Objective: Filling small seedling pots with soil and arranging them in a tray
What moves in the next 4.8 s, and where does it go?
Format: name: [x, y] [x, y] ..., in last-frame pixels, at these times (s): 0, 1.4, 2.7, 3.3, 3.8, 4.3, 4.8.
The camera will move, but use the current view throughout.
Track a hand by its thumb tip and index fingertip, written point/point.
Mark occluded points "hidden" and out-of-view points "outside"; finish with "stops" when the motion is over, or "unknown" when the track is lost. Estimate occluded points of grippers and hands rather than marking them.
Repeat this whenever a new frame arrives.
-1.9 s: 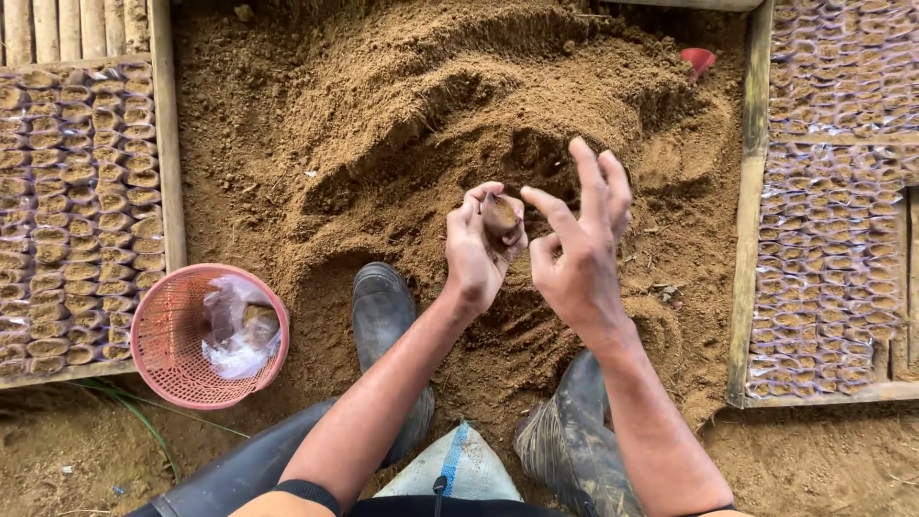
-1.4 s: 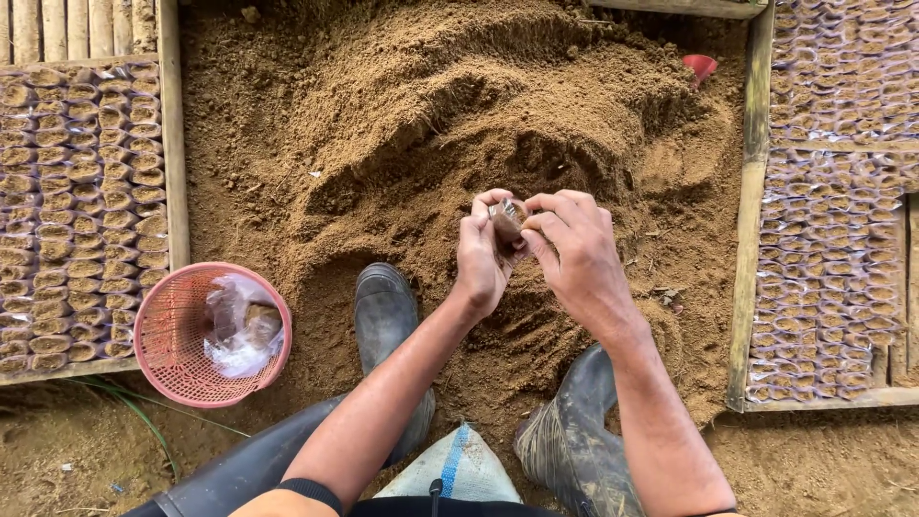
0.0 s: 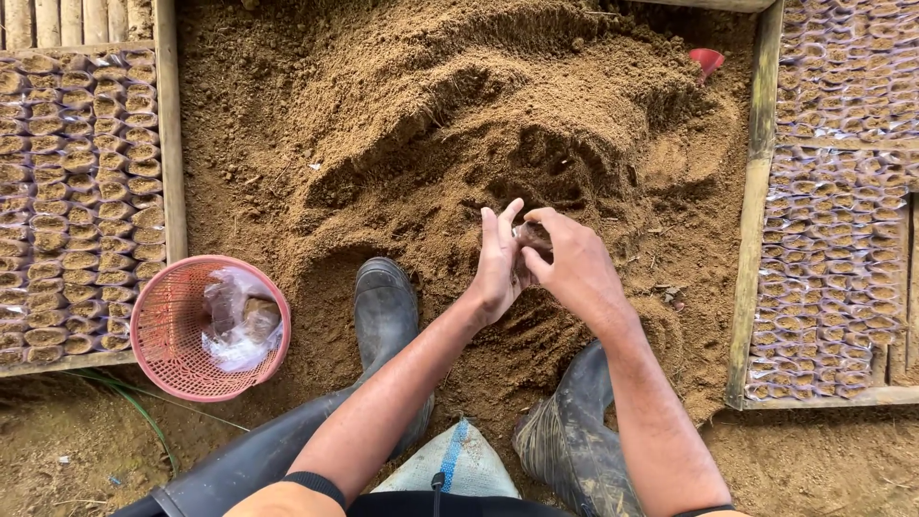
left hand: [479, 210]/[520, 202] [497, 212]/[546, 226] [509, 199]/[536, 227] [517, 202]/[543, 238] [511, 203]/[542, 227] [514, 204]/[543, 228] [504, 213]/[538, 237]
right hand: [533, 252]/[533, 224] [527, 254]/[528, 212] [512, 272]/[531, 229] [512, 265]/[529, 230] [515, 265]/[532, 230] [509, 267]/[529, 230] [508, 271]/[524, 236]

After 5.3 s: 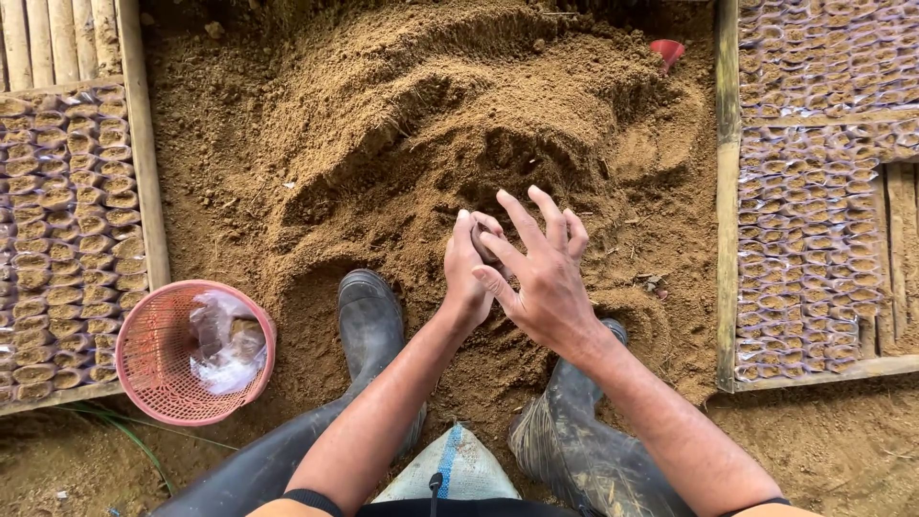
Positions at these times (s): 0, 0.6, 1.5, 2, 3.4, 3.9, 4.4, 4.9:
right hand: [475, 267]/[486, 238] [521, 253]/[503, 233] [527, 265]/[490, 226] [521, 264]/[489, 236] [509, 270]/[482, 234] [506, 270]/[480, 234] [517, 267]/[487, 230] [536, 258]/[498, 241]

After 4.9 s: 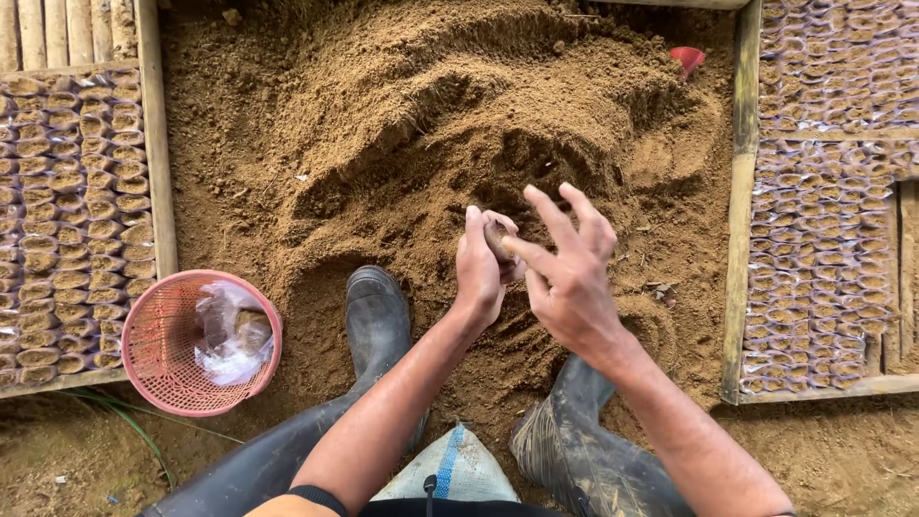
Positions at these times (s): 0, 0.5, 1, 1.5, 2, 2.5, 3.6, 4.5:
small soil-filled plastic seedling bag: [498, 243] [498, 246] [499, 249] [493, 250] [495, 252] [497, 255] [463, 238] [468, 243]
left hand: [467, 207]/[513, 228] [467, 213]/[512, 234] [467, 213]/[513, 235] [459, 216]/[503, 235] [463, 220]/[506, 240] [466, 219]/[502, 241] [450, 214]/[472, 218] [458, 218]/[478, 224]
right hand: [545, 262]/[507, 244] [535, 265]/[503, 251] [537, 264]/[501, 239] [525, 265]/[496, 256] [516, 275]/[504, 263] [504, 276]/[507, 274] [543, 228]/[552, 258] [540, 236]/[539, 248]

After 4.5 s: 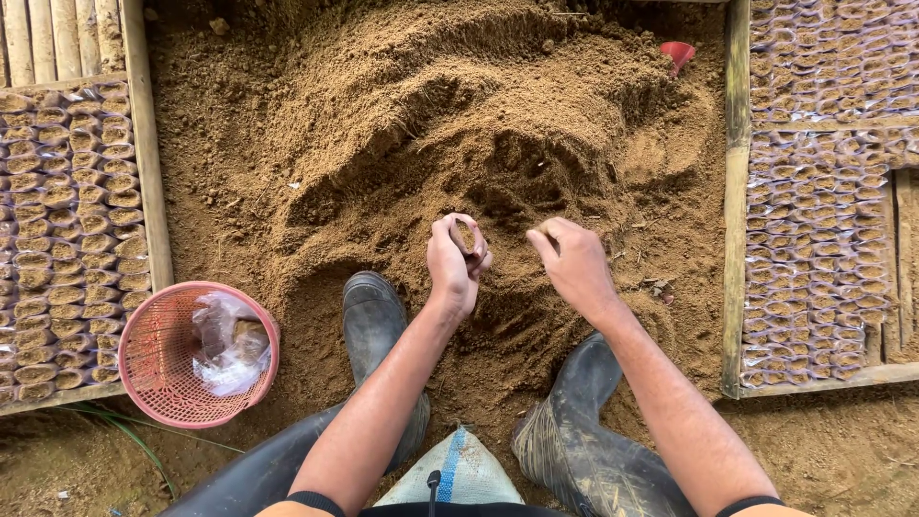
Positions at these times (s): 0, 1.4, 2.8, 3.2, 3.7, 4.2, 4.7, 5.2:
small soil-filled plastic seedling bag: [464, 241] [486, 246] [480, 242] [477, 243] [482, 243] [475, 243] [473, 245] [472, 235]
left hand: [454, 217]/[473, 223] [464, 219]/[495, 234] [448, 207]/[487, 222] [452, 213]/[488, 228] [455, 212]/[485, 229] [450, 212]/[484, 228] [450, 217]/[483, 234] [450, 205]/[480, 222]
right hand: [537, 232]/[536, 244] [510, 262]/[482, 235] [520, 257]/[490, 231] [512, 267]/[480, 237] [518, 264]/[485, 218] [508, 269]/[477, 235] stops

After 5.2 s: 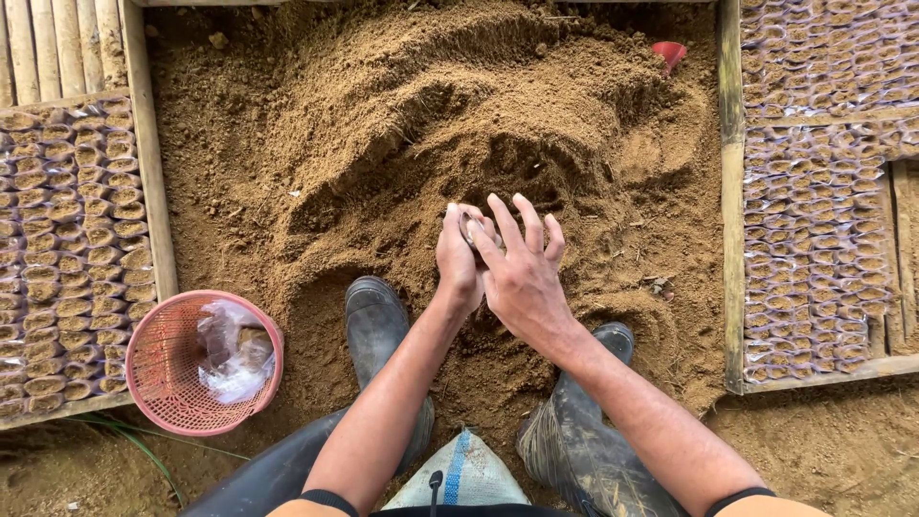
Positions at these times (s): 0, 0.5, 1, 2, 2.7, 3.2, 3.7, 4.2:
small soil-filled plastic seedling bag: [470, 233] [465, 234] [463, 231] [456, 236] [456, 239] [422, 234] [370, 220] [377, 221]
left hand: [447, 204]/[478, 219] [445, 205]/[477, 225] [444, 210]/[474, 225] [433, 209]/[465, 221] [426, 218]/[463, 224] [399, 212]/[425, 213] [355, 198]/[369, 204] [362, 202]/[378, 203]
right hand: [506, 261]/[472, 227] [504, 259]/[469, 224] [498, 258]/[469, 229] [498, 258]/[465, 232] [498, 258]/[474, 203] [505, 251]/[489, 230] [475, 268]/[464, 258] [507, 237]/[490, 227]

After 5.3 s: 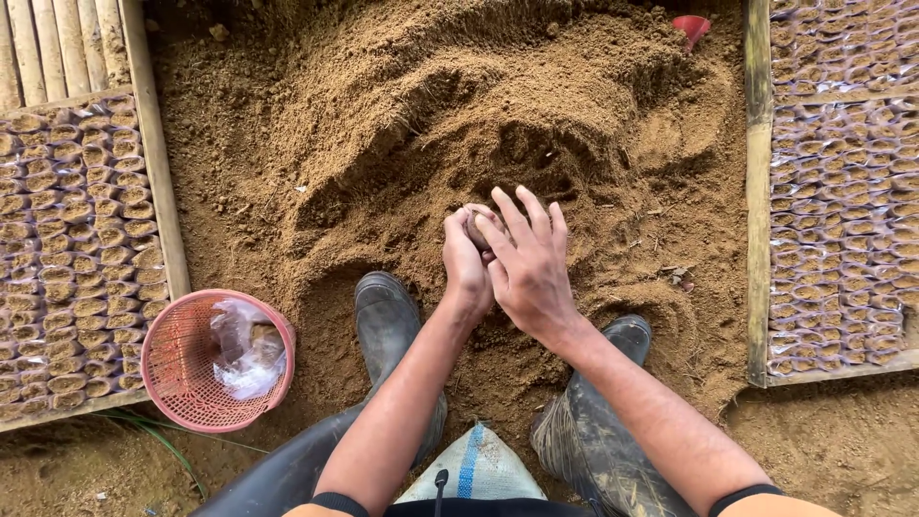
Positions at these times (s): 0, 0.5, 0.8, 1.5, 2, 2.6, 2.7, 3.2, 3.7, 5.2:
small soil-filled plastic seedling bag: [477, 230] [480, 232] [447, 226] [387, 213] [393, 216] [407, 220] [406, 219] [410, 220] [409, 220] [445, 232]
left hand: [461, 207]/[490, 216] [466, 213]/[489, 224] [428, 199]/[452, 205] [371, 193]/[387, 195] [380, 197]/[395, 199] [395, 201]/[411, 205] [396, 202]/[413, 204] [400, 204]/[416, 207] [401, 205]/[417, 209] [429, 210]/[456, 218]
right hand: [501, 249]/[479, 223] [503, 252]/[479, 220] [507, 240]/[491, 204] [470, 239]/[459, 220] [503, 219]/[493, 207] [505, 217]/[503, 201] [504, 211]/[502, 198] [482, 230]/[500, 197] [501, 213]/[504, 197] [459, 254]/[438, 218]

